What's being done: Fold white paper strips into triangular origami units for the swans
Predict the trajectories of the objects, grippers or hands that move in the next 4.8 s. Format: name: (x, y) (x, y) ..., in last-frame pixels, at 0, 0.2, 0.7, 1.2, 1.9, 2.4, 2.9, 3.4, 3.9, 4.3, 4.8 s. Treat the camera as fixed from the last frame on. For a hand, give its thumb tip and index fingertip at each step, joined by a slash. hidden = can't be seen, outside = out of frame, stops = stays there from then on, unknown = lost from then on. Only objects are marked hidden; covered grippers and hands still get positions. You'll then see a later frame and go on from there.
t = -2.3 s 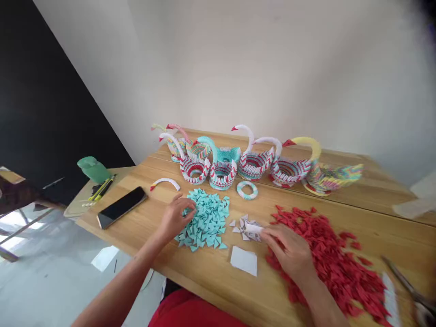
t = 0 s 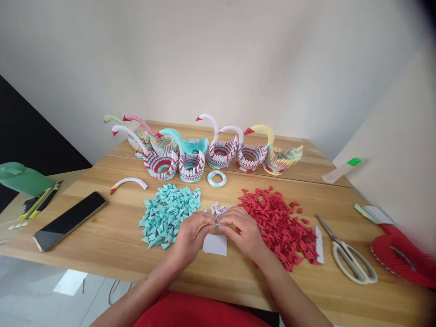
turquoise triangular origami unit: (216, 223) (216, 223) (217, 218) (215, 214) (216, 212) (218, 214) (224, 221) (219, 215) (220, 221) stops
left hand: (212, 224)/(215, 229) (213, 221)/(215, 228) (215, 216)/(212, 221) (214, 213)/(212, 218) (213, 215)/(216, 215) (215, 217)/(218, 213) (213, 217)/(216, 215) (215, 219)/(218, 216) (216, 220)/(219, 219) (219, 222)/(221, 219) (217, 224)/(220, 223)
right hand: (220, 225)/(217, 226) (220, 223)/(217, 225) (225, 219)/(220, 210) (229, 215)/(225, 213) (234, 214)/(228, 211) (235, 211)/(229, 209) (225, 222)/(228, 221) (229, 214)/(228, 216) (223, 221)/(221, 221) stops

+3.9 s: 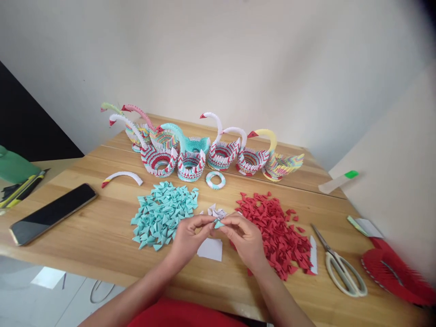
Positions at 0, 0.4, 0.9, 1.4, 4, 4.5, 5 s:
turquoise triangular origami unit: (218, 224) (217, 225) (220, 226) (218, 225) (158, 192) (189, 242) (203, 232)
left hand: (215, 223)/(217, 222) (218, 226)/(220, 223) (215, 228)/(219, 227) (217, 227)/(220, 225) (160, 189)/(155, 191) (182, 240)/(181, 238) (184, 236)/(188, 237)

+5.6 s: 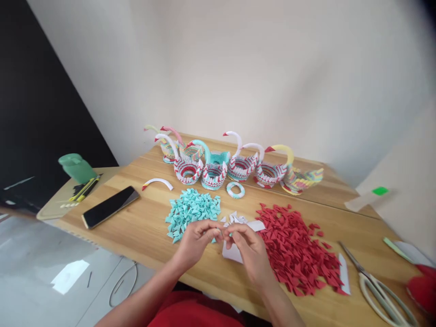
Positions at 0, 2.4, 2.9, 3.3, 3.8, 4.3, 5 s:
turquoise triangular origami unit: (230, 235) hidden hidden hidden hidden (230, 226) (243, 245)
left hand: (220, 229)/(222, 233) (176, 208)/(181, 203) (182, 209)/(186, 205) (182, 205)/(184, 205) (187, 208)/(188, 206) (223, 221)/(226, 226) (239, 242)/(241, 244)

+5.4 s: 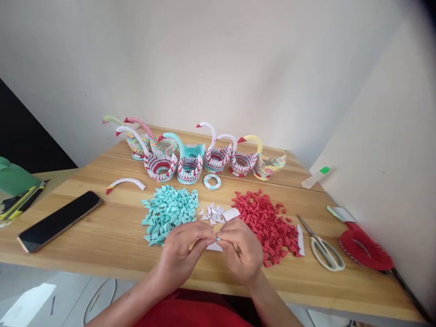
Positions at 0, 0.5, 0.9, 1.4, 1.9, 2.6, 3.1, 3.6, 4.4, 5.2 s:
turquoise triangular origami unit: (218, 239) (212, 226) (210, 229) (210, 228) (206, 227) (203, 225) (202, 226) (202, 228) (203, 223) hidden
left hand: (213, 235)/(215, 241) (206, 224)/(209, 228) (204, 226)/(209, 230) (198, 227)/(210, 228) (195, 225)/(207, 226) (198, 223)/(204, 225) (198, 222)/(204, 225) (197, 222)/(204, 225) (195, 224)/(199, 229) (160, 204)/(162, 204)
right hand: (219, 239)/(214, 238) (215, 226)/(212, 225) (213, 228)/(213, 226) (212, 227)/(211, 222) (209, 225)/(209, 218) (213, 224)/(206, 226) (210, 227)/(206, 230) (210, 226)/(208, 231) (213, 223)/(210, 229) (193, 208)/(186, 205)

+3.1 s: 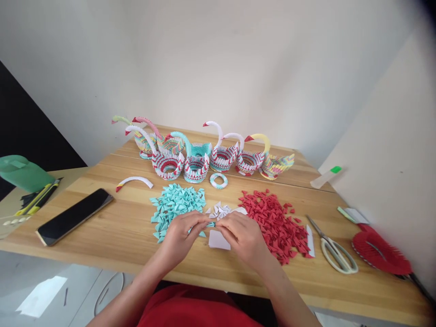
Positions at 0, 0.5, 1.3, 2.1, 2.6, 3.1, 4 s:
left hand: (207, 221)/(213, 224) (206, 221)/(213, 224) (204, 223)/(208, 228) (169, 202)/(171, 202) (200, 225)/(206, 214) (194, 214)/(198, 209) (203, 208)/(209, 201)
right hand: (219, 226)/(215, 228) (220, 225)/(217, 230) (223, 222)/(219, 228) (202, 207)/(195, 204) unknown

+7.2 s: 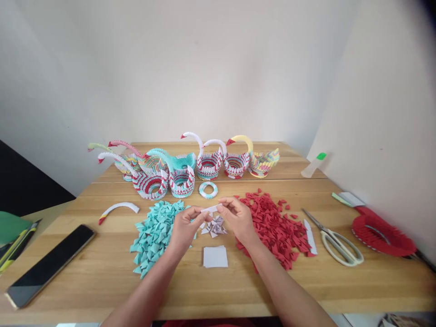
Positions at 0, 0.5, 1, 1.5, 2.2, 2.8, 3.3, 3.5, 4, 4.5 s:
left hand: (210, 212)/(208, 217) (209, 212)/(208, 217) (213, 214)/(211, 223) (205, 207)/(205, 217) (205, 207)/(203, 215) (208, 214)/(206, 220) (212, 217)/(214, 225) (213, 215)/(215, 222) (212, 217)/(213, 220) (213, 217)/(213, 224)
right hand: (217, 207)/(217, 203) (213, 211)/(212, 200) (213, 211)/(212, 201) (216, 208)/(213, 197) (215, 211)/(211, 202) (215, 214)/(211, 217) (216, 212)/(214, 209) (216, 211)/(212, 208) (214, 213)/(211, 213) (216, 212)/(216, 217)

